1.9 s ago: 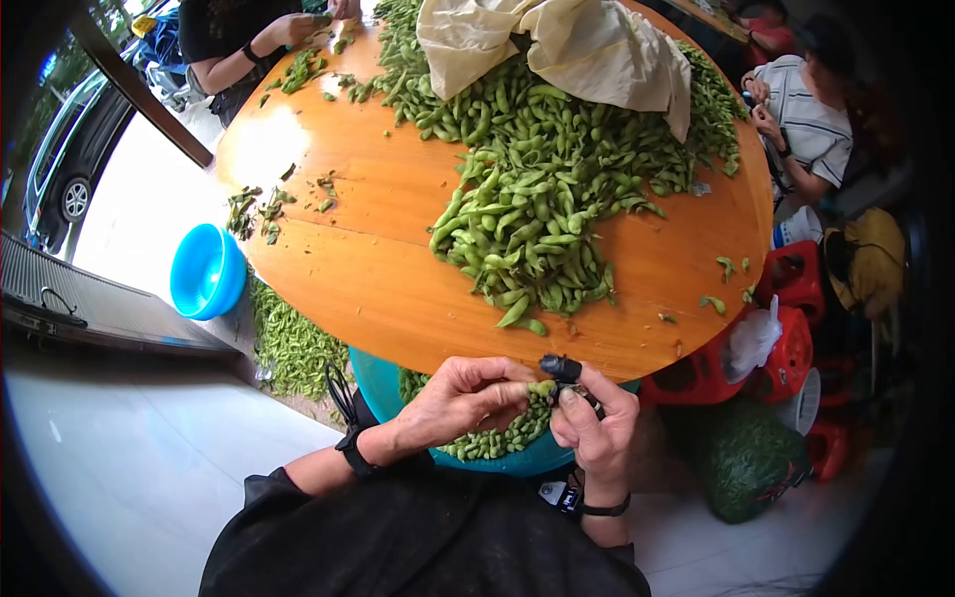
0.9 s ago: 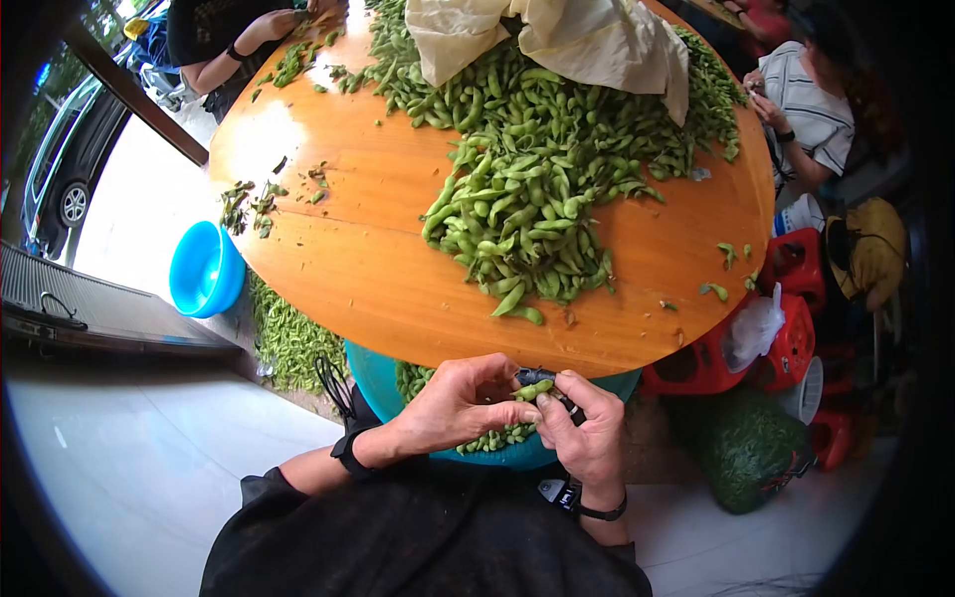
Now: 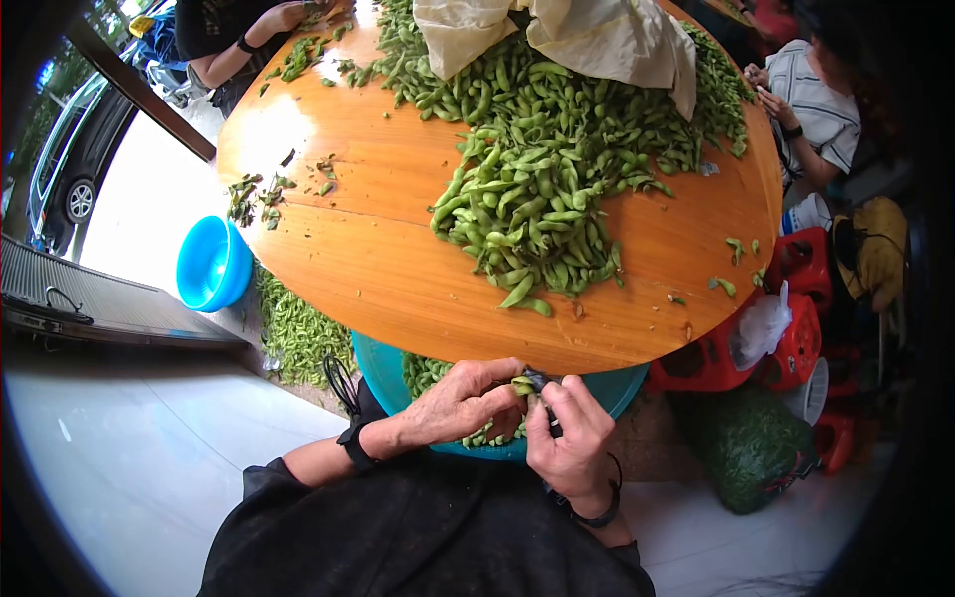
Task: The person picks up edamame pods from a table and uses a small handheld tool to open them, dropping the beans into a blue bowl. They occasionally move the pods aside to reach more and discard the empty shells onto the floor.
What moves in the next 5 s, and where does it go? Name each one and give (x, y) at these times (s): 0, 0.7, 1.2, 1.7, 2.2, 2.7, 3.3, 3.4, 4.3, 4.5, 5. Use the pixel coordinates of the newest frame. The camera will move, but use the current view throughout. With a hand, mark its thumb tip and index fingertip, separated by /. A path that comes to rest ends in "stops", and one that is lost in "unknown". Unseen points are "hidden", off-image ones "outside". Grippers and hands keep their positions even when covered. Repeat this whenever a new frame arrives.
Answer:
small black pod-opening tool: (537, 381) (626, 358) (558, 338) (557, 350) (551, 356) (616, 382) (577, 321) (556, 323) (553, 346) (571, 342) (559, 340)
green edamame pod: (537, 306) (542, 331) (545, 349) (545, 375) (529, 355) (591, 406) hidden hidden hidden hidden hidden
green edamame pod: (518, 291) (518, 291) (518, 291) (518, 291) (518, 291) (518, 291) (526, 318) (539, 337) (537, 361) (538, 346) (540, 351)
left hand: (518, 393)/(527, 403) (518, 315)/(536, 295) (530, 355)/(532, 351) (544, 373)/(525, 374) (521, 348)/(544, 360) (524, 408)/(550, 396) (516, 331)/(515, 313) (519, 354)/(519, 336) (540, 365)/(526, 382) (533, 349)/(542, 350) (539, 359)/(536, 354)
right hand: (536, 401)/(541, 388) (627, 380)/(629, 368) (555, 359)/(556, 352) (559, 369)/(557, 359) (547, 375)/(553, 362) (611, 406)/(620, 395) (574, 347)/(570, 333) (554, 352)/(552, 340) (552, 370)/(555, 355) (568, 366)/(570, 352) (554, 369)/(547, 344)

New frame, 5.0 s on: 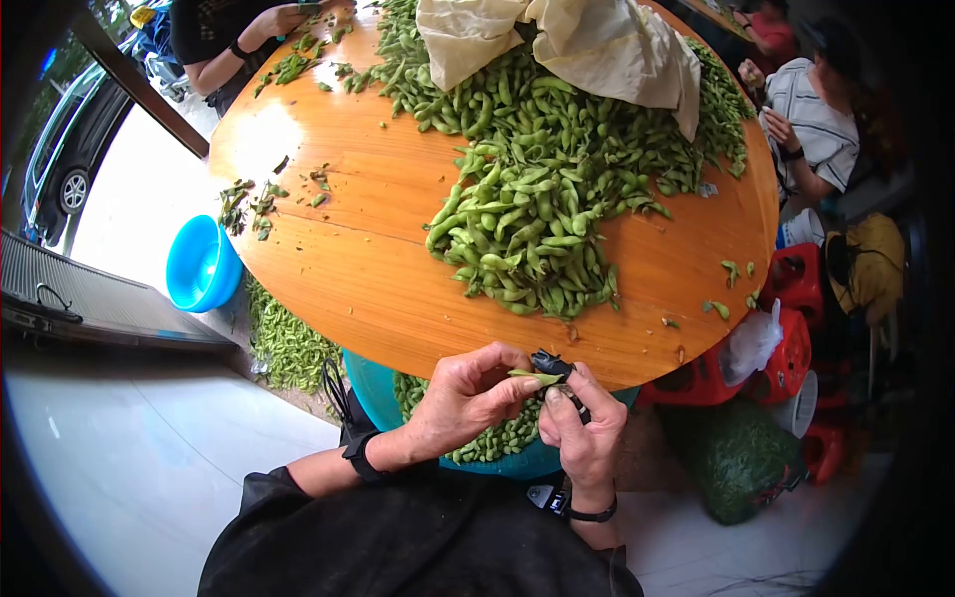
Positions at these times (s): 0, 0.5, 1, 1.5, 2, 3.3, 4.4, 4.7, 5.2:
small black pod-opening tool: (554, 366) (547, 373) (544, 377) (543, 376) (528, 380) (545, 355) (547, 373) stops
green edamame pod: (534, 376) (525, 379) (535, 389) (523, 384) (514, 389) hidden hidden hidden hidden
green edamame pod: hidden hidden hidden hidden hidden (532, 365) (538, 390) (523, 382) (522, 383)
left hand: (533, 385)/(531, 380) (530, 381)/(525, 384) (532, 398)/(522, 380) (515, 391)/(536, 392) (509, 387)/(528, 382) (528, 372)/(525, 366) (532, 384)/(520, 406) (528, 385)/(539, 388) (517, 394)/(537, 387)
right hand: (548, 395)/(541, 370) (546, 392)/(538, 374) (541, 402)/(545, 391) (538, 403)/(544, 387) (531, 399)/(535, 388) (545, 382)/(537, 363) (544, 400)/(547, 389) stops

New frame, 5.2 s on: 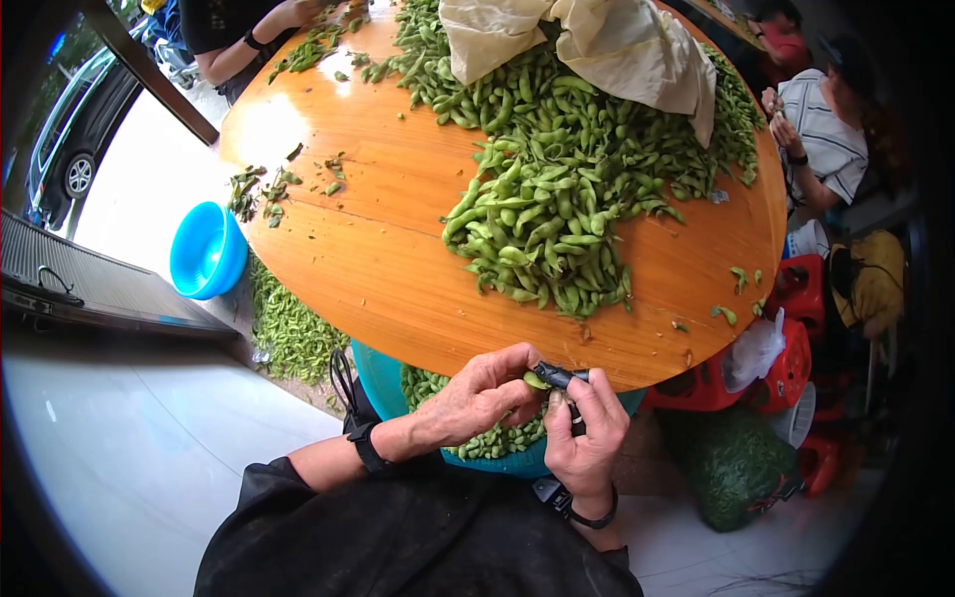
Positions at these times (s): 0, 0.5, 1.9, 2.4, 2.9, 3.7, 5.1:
small black pod-opening tool: (555, 376) (598, 391) (565, 355) (571, 359) (562, 356) (693, 416) (556, 353)
green edamame pod: (536, 381) (580, 404) hidden hidden hidden hidden hidden
left hand: (530, 391)/(550, 384) (545, 425)/(554, 415) (546, 368)/(542, 371) (554, 373)/(545, 396) (533, 362)/(551, 357) (495, 288)/(528, 261) (541, 370)/(538, 369)
right hand: (556, 399)/(561, 383) (599, 417)/(606, 405) (570, 373)/(556, 355) (572, 381)/(572, 372) (558, 379)/(564, 362) (690, 433)/(691, 429) (553, 380)/(547, 363)

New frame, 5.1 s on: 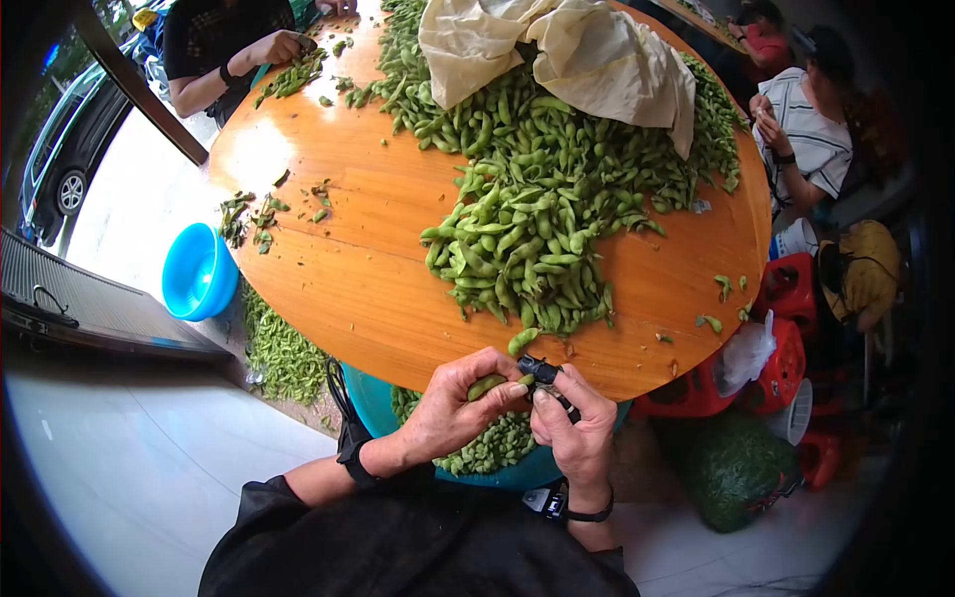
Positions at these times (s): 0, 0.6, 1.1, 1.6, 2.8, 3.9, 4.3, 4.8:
small black pod-opening tool: (539, 370) (539, 392) (532, 393) (529, 394) (564, 387) (553, 387) (546, 398) (555, 385)
green edamame pod: (522, 382) (530, 406) (516, 378) (511, 377) hidden hidden hidden hidden
green edamame pod: (485, 387) (489, 391) hidden hidden (567, 387) (565, 390) (549, 394) (563, 389)
left hand: (524, 388)/(521, 386) (526, 409)/(519, 411) (528, 417)/(507, 416) (510, 412)/(500, 409) (547, 403)/(545, 414) (543, 409)/(538, 388) (531, 404)/(510, 425) (534, 402)/(535, 411)
right hand: (536, 397)/(530, 381) (543, 415)/(529, 399) (532, 415)/(539, 398) (525, 413)/(534, 403) (564, 414)/(556, 395) (550, 412)/(545, 404) (543, 418)/(540, 413) (551, 404)/(550, 392)

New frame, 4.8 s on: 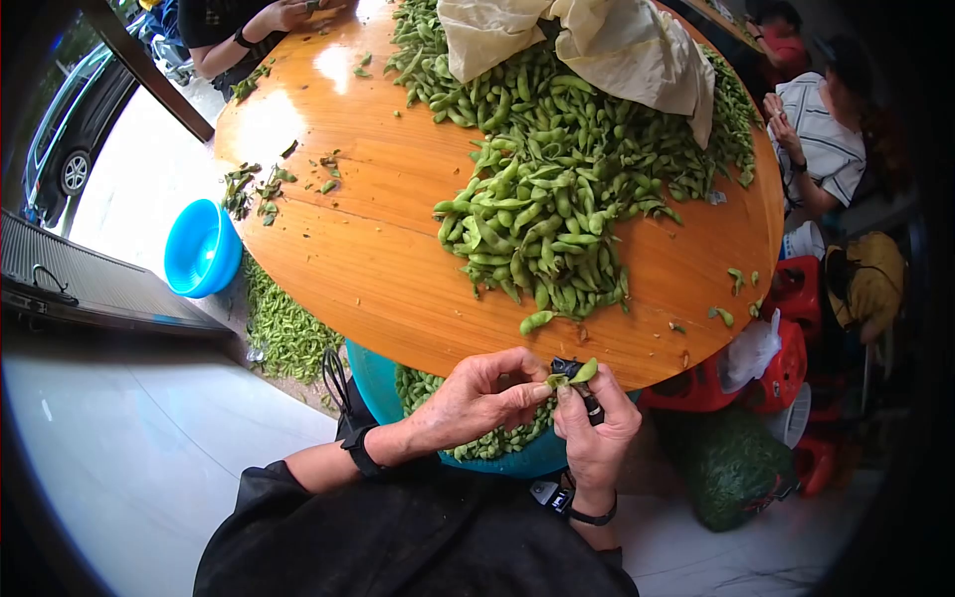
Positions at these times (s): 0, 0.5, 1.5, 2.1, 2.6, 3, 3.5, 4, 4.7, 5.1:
small black pod-opening tool: (569, 370) (568, 370) (553, 373) (679, 409) (561, 353) (554, 365) (560, 371) (549, 359) (569, 368) (559, 373)
green edamame pod: (577, 375) (579, 374) (531, 393) hidden hidden hidden hidden hidden hidden hidden
green edamame pod: (537, 321) (537, 321) (537, 321) (542, 315) (552, 366) (551, 374) (556, 395) (554, 372) (562, 386) (553, 388)
left hand: (547, 387)/(547, 396) (542, 395)/(518, 392) (526, 391)/(536, 388) (525, 345)/(541, 318) (537, 378)/(542, 371) (538, 376)/(534, 372) (539, 386)/(538, 405) (533, 370)/(529, 376) (543, 367)/(534, 394) (543, 409)/(534, 400)
right hand: (564, 390)/(563, 377) (560, 392)/(559, 383) (549, 391)/(556, 375) (676, 426)/(680, 415) (567, 382)/(553, 354) (561, 394)/(549, 361) (560, 394)/(551, 371) (558, 399)/(540, 368) (572, 387)/(561, 369) (552, 393)/(548, 381)

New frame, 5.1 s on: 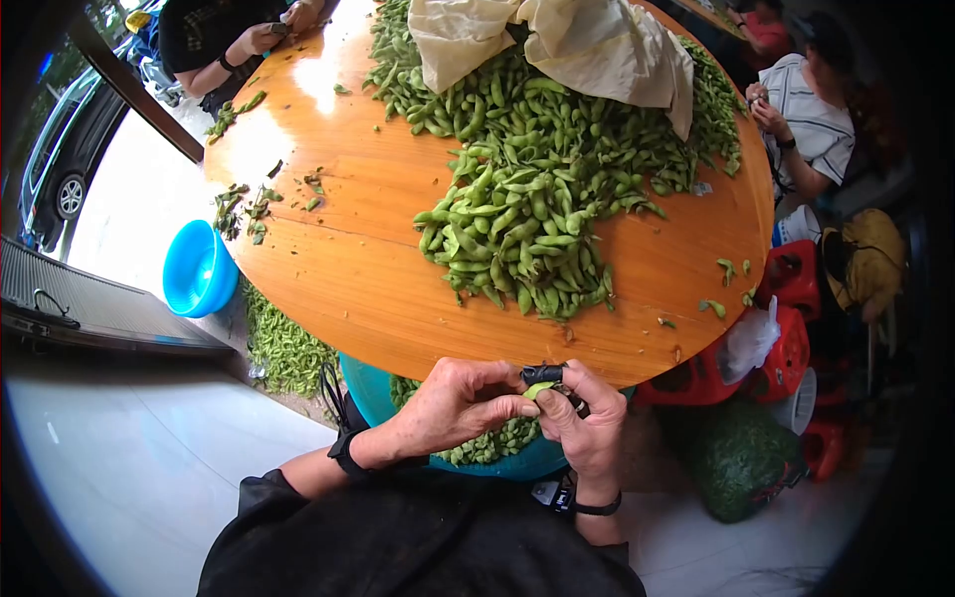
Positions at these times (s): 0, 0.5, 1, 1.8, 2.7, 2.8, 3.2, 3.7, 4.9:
small black pod-opening tool: (543, 375) (541, 365) (548, 362) (546, 372) (644, 391) (658, 427) (637, 384) (528, 348) (538, 380)
green edamame pod: (539, 390) (532, 391) (526, 383) (517, 382) (615, 419) (634, 455) hidden hidden hidden
green edamame pod: hidden hidden hidden hidden hidden hidden hidden (520, 350) (521, 383)
left hand: (529, 411)/(521, 402) (529, 412)/(513, 411) (527, 395)/(522, 406) (514, 389)/(538, 386) (522, 438)/(533, 433) (523, 419)/(534, 401) (512, 314)/(510, 290) (508, 368)/(505, 362) (521, 400)/(523, 365)
right hand: (536, 395)/(533, 383) (533, 396)/(529, 367) (538, 384)/(548, 362) (533, 391)/(544, 372) (626, 416)/(631, 398) (657, 447)/(658, 439) (638, 398)/(638, 384) (527, 376)/(515, 369) (532, 402)/(531, 392)

